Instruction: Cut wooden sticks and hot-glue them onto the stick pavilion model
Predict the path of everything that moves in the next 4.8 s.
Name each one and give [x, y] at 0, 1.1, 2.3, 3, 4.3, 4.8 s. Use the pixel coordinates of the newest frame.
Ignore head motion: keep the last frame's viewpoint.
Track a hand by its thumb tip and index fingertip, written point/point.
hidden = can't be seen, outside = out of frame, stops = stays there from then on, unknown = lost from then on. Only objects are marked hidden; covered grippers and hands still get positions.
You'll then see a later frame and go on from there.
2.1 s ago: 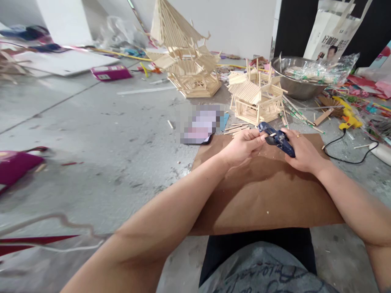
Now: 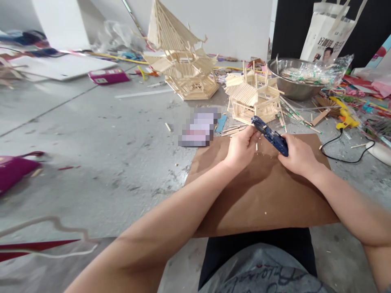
left hand: [260, 133]/[261, 135] [267, 139]/[267, 142] [268, 138]/[264, 146] [266, 138]/[262, 147] [269, 138]/[263, 147] [266, 134]/[262, 143]
right hand: [281, 152]/[279, 139] [281, 157]/[275, 129] [284, 155]/[276, 132] [284, 155]/[277, 134] [283, 155]/[278, 136] [282, 154]/[278, 140]

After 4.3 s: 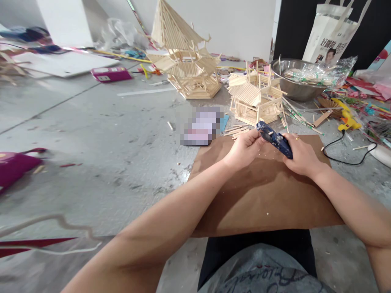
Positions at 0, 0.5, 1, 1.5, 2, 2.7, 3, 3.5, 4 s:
blue cutting pliers: [279, 142] [278, 141] [277, 144] [274, 141] [268, 143] [272, 146] [272, 145] [276, 146] [275, 143]
short wooden stick: [261, 135] [261, 133] [260, 133] [254, 130] [250, 137] [259, 143] [260, 140] [265, 141] [262, 135]
left hand: [272, 138]/[266, 147] [269, 135]/[265, 143] [266, 134]/[265, 142] [262, 130]/[262, 139] [253, 140]/[257, 140] [258, 142]/[257, 145] [259, 142]/[262, 145] [268, 139]/[260, 156] [266, 134]/[267, 142]
right hand: [285, 155]/[280, 136] [285, 155]/[280, 141] [283, 157]/[278, 147] [280, 155]/[275, 136] [278, 156]/[270, 131] [278, 160]/[268, 130] [276, 157]/[269, 129] [277, 157]/[272, 129] [281, 155]/[273, 126]

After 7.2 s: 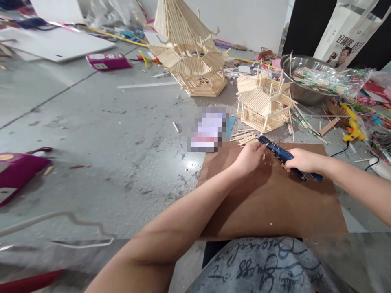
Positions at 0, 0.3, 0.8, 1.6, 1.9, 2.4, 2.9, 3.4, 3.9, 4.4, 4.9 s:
blue cutting pliers: [283, 154] [283, 154] [284, 154] [283, 155] [284, 155] [286, 159] [287, 165] [284, 165] [285, 161] [279, 146] [278, 149]
left hand: [268, 145]/[266, 153] [267, 145]/[265, 154] [270, 146]/[264, 153] [269, 146]/[266, 154] [270, 147]/[269, 154] [272, 151]/[271, 157] [272, 158]/[270, 163] [270, 163]/[265, 165] [268, 157]/[267, 157] [268, 146]/[268, 151] [265, 150]/[268, 151]
right hand: [286, 168]/[285, 167] [287, 169]/[285, 167] [288, 169]/[284, 167] [286, 169]/[287, 168] [287, 169]/[288, 168] [290, 172]/[291, 171] [291, 177]/[294, 182] [287, 176]/[290, 179] [289, 173]/[289, 172] [281, 158]/[278, 135] [279, 160]/[280, 137]

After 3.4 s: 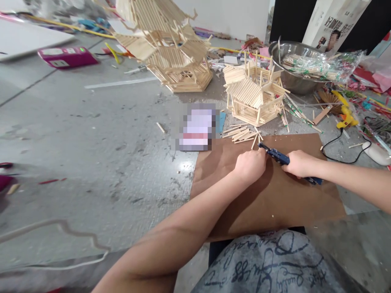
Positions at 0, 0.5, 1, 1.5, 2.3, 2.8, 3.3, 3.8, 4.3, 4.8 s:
blue cutting pliers: [280, 157] [282, 153] [275, 138] [274, 140] [277, 143] stops
short wooden stick: hidden hidden [258, 138] [259, 141] [268, 141] [267, 141] [267, 142] [267, 141] [263, 140] [263, 139]
left hand: [267, 156]/[261, 159] [264, 150]/[262, 151] [263, 138]/[264, 144] [260, 144]/[264, 145] [273, 144]/[268, 150] [272, 143]/[272, 148] [268, 145]/[272, 149] [269, 144]/[275, 149] [272, 142]/[266, 155] [273, 143]/[267, 156]
right hand: [284, 168]/[288, 171] [287, 164]/[286, 163] [278, 151]/[272, 127] [275, 152]/[274, 129] [280, 153]/[274, 128] [282, 152]/[275, 131] [282, 153]/[275, 132] [283, 152]/[275, 136] stops

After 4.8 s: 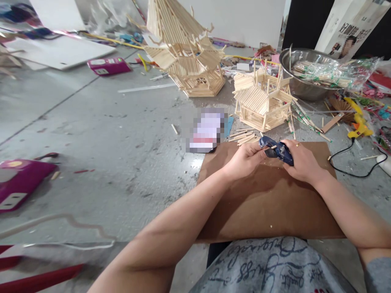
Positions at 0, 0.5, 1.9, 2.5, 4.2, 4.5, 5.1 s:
small stick pavilion model: [263, 101] [263, 101] [263, 101] [262, 102] [260, 109] stops
yellow hot glue gun: [360, 124] [360, 124] [360, 124] [360, 124] [360, 124] [363, 119] [389, 112]
short wooden stick: [266, 147] [265, 148] [260, 140] [261, 144] [267, 148] [267, 146] [268, 144]
left hand: [275, 151]/[269, 164] [274, 152]/[268, 164] [266, 141]/[264, 145] [265, 146]/[263, 150] [268, 151]/[270, 153] [268, 150]/[270, 148] [269, 148]/[267, 151]
right hand: [286, 161]/[279, 143] [285, 161]/[280, 145] [284, 155]/[288, 136] [283, 110]/[282, 109] [346, 112]/[348, 114] [350, 128]/[364, 131] [363, 120]/outside

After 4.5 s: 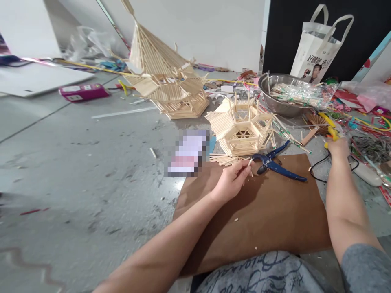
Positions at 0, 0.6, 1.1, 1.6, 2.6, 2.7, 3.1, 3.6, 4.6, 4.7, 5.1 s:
yellow hot glue gun: [333, 132] [349, 126] [364, 117] [319, 96] [293, 104] [291, 104] [286, 106] [283, 111] [284, 113] [285, 111] [279, 117]
short wooden stick: [249, 164] [251, 162] [246, 149] [245, 138] [245, 137] [245, 137] [251, 146] hidden hidden hidden hidden
short wooden stick: hidden hidden hidden hidden hidden hidden hidden hidden hidden [235, 151] [241, 145]
left hand: [251, 168]/[254, 165] [251, 166]/[250, 169] [251, 154]/[248, 160] [248, 144]/[249, 147] [245, 141]/[251, 143] [245, 140]/[250, 144] [253, 149]/[254, 156] [224, 168]/[226, 170] [232, 161]/[227, 168] [240, 156]/[236, 163] [248, 148]/[246, 155]
right hand: [328, 139]/[340, 140] [336, 131]/[361, 124] [366, 112]/outside [320, 112]/[323, 109] [305, 118]/[309, 118] [304, 119]/[307, 119] [302, 121]/[306, 120] [303, 123]/[307, 118] [301, 123]/[303, 121] [302, 121]/[303, 121] [293, 128]/[292, 125]

